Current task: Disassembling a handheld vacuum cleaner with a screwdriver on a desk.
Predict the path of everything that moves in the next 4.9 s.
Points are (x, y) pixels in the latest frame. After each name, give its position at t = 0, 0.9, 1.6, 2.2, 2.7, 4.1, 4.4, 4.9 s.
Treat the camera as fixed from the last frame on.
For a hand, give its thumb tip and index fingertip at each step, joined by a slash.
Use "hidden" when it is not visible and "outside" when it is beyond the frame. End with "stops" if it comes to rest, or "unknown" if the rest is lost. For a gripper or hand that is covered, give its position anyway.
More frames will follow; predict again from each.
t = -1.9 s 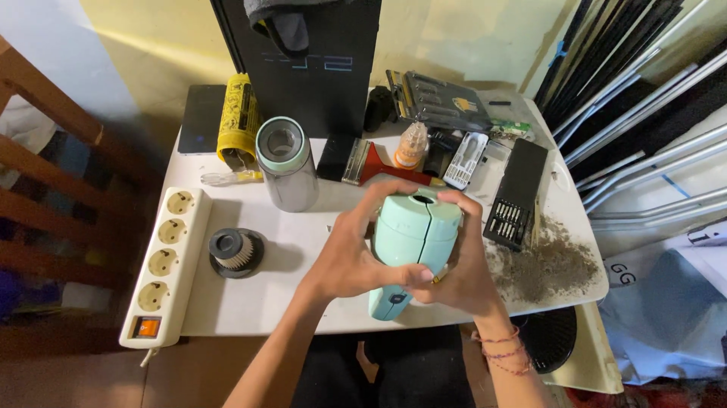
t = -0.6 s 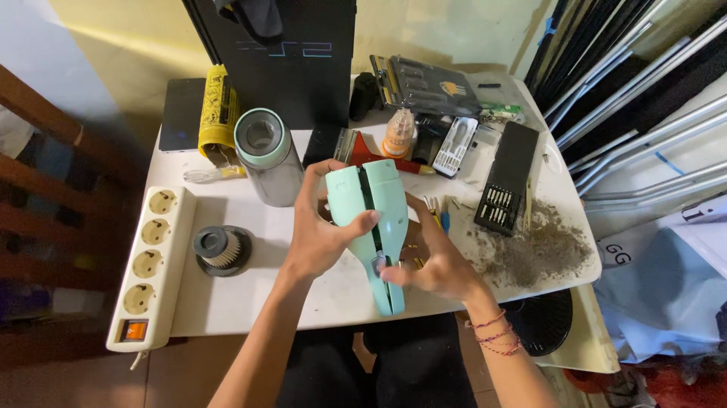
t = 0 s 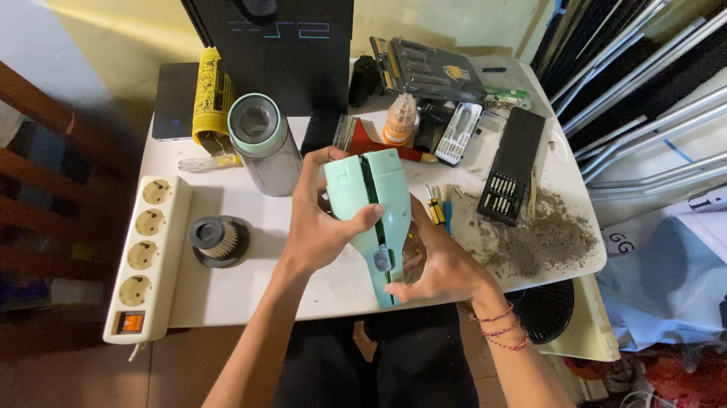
mint green handheld vacuum body: (373, 221) (363, 220) (344, 221) (340, 217) (337, 214) (345, 222) stops
long screwdriver with yellow and black handle: hidden (415, 235) (416, 224) (424, 216) (454, 310) (442, 289) (448, 294) (443, 285)
left hand: (379, 211)/(345, 159) (367, 201)/(330, 164) (335, 203)/(303, 170) (333, 202)/(295, 171) (325, 203)/(281, 177) (322, 216)/(283, 191) (322, 220)/(280, 194) (329, 222)/(286, 200)
right hand: (390, 295)/(398, 191) (408, 246)/(404, 220) (409, 240)/(404, 219) (419, 231)/(426, 204) (459, 322)/(441, 290) (444, 302)/(435, 278) (445, 304)/(446, 288) (447, 302)/(441, 286)

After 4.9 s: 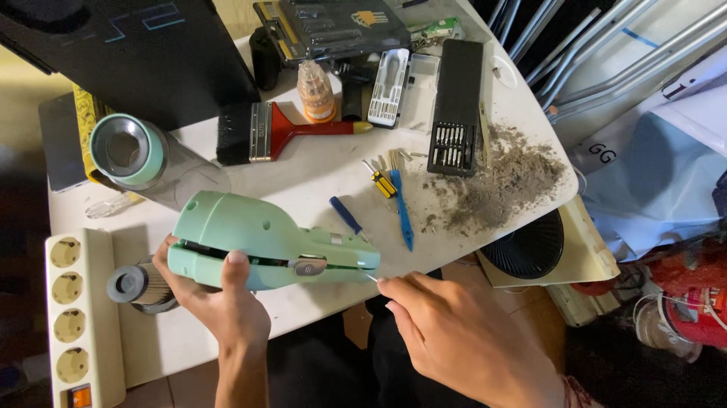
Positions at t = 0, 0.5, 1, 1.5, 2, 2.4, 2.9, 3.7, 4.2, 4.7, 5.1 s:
mint green handheld vacuum body: (268, 246) (275, 245) (270, 251) (279, 248) (273, 251) (275, 251) (286, 256) (299, 257) (301, 258) (304, 259) (312, 261)
long screwdriver with yellow and black handle: (387, 288) (389, 290) (387, 288) (383, 281) (381, 284) (382, 284) (398, 290) hidden hidden (403, 282) (403, 291)
left hand: (237, 252)/(190, 236) (240, 248)/(209, 230) (232, 255)/(206, 254) (247, 258)/(213, 238) (230, 258)/(203, 247) (234, 259)/(207, 246) (244, 262)/(219, 250) (258, 262)/(236, 253) (263, 263)/(236, 253) (265, 264)/(241, 249) (275, 266)/(252, 260)
right hand: (393, 308)/(387, 289) (394, 315)/(388, 295) (397, 311)/(387, 294) (400, 317)/(384, 286) (399, 320)/(385, 291) (405, 326)/(390, 290) (412, 320)/(401, 296) (401, 321)/(389, 281) (393, 303)/(399, 279) (393, 313)/(396, 300) (389, 302)/(400, 298)

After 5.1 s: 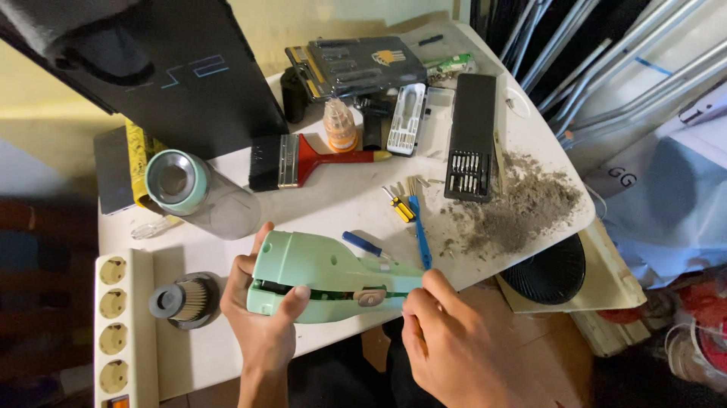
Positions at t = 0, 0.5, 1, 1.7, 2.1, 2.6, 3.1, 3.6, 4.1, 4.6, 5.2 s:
mint green handheld vacuum body: (334, 281) (328, 283) (329, 286) (333, 280) (325, 281) (329, 279) (320, 289) stops
long screwdriver with yellow and black handle: (419, 311) (419, 324) (417, 316) (415, 310) (414, 307) (409, 313) (403, 319) (422, 326) (429, 320) (429, 316) (427, 323)
left hand: (301, 286)/(278, 279) (295, 286)/(272, 280) (294, 290)/(272, 287) (302, 294)/(276, 288) (294, 289)/(269, 286) (308, 296)/(277, 285) (291, 302)/(264, 298) (294, 302)/(271, 294) (296, 299)/(270, 295) (295, 298)/(269, 294) (289, 297)/(268, 294)
right hand: (406, 321)/(417, 318) (394, 346)/(406, 301) (448, 309)/(435, 251) (368, 328)/(384, 233) (497, 319)/(515, 240) (405, 318)/(416, 227) (413, 357)/(417, 312) (462, 364)/(441, 332) (461, 355)/(449, 326) (479, 375)/(478, 310) (417, 341)/(434, 307)

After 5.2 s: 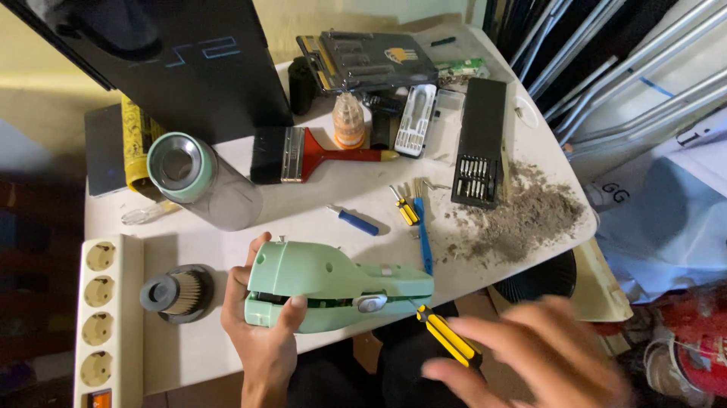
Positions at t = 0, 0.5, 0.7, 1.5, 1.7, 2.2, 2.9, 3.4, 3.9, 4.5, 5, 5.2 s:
mint green handheld vacuum body: (332, 288) (327, 299) (330, 284) (313, 282) (319, 278) (317, 281) (318, 274) (314, 272) (316, 269) (318, 271) (313, 265) (314, 261)
long screwdriver with yellow and black handle: (437, 326) (435, 323) (435, 309) (418, 280) (417, 272) (422, 254) (446, 251) (422, 340) (401, 317) (400, 316) (392, 305) (397, 307)
left hand: (298, 293)/(274, 289) (297, 286)/(272, 270) (292, 281)/(271, 268) (278, 270)/(254, 243) (274, 269)/(258, 252) (267, 271)/(262, 264) (262, 266)/(259, 258) (259, 262)/(259, 258) (259, 260)/(258, 254) (263, 258)/(261, 254) (257, 255)/(256, 250) (256, 253)/(255, 249)
right hand: (431, 345)/(451, 312) (424, 404)/(436, 318) outside/(524, 342) (434, 225)/(419, 109) (563, 164)/(511, 35) (443, 199)/(428, 90) (448, 259)/(438, 249) (409, 315)/(407, 301) (392, 313)/(381, 276) (392, 301)/(386, 282) (399, 302)/(385, 265) (404, 303)/(386, 267)

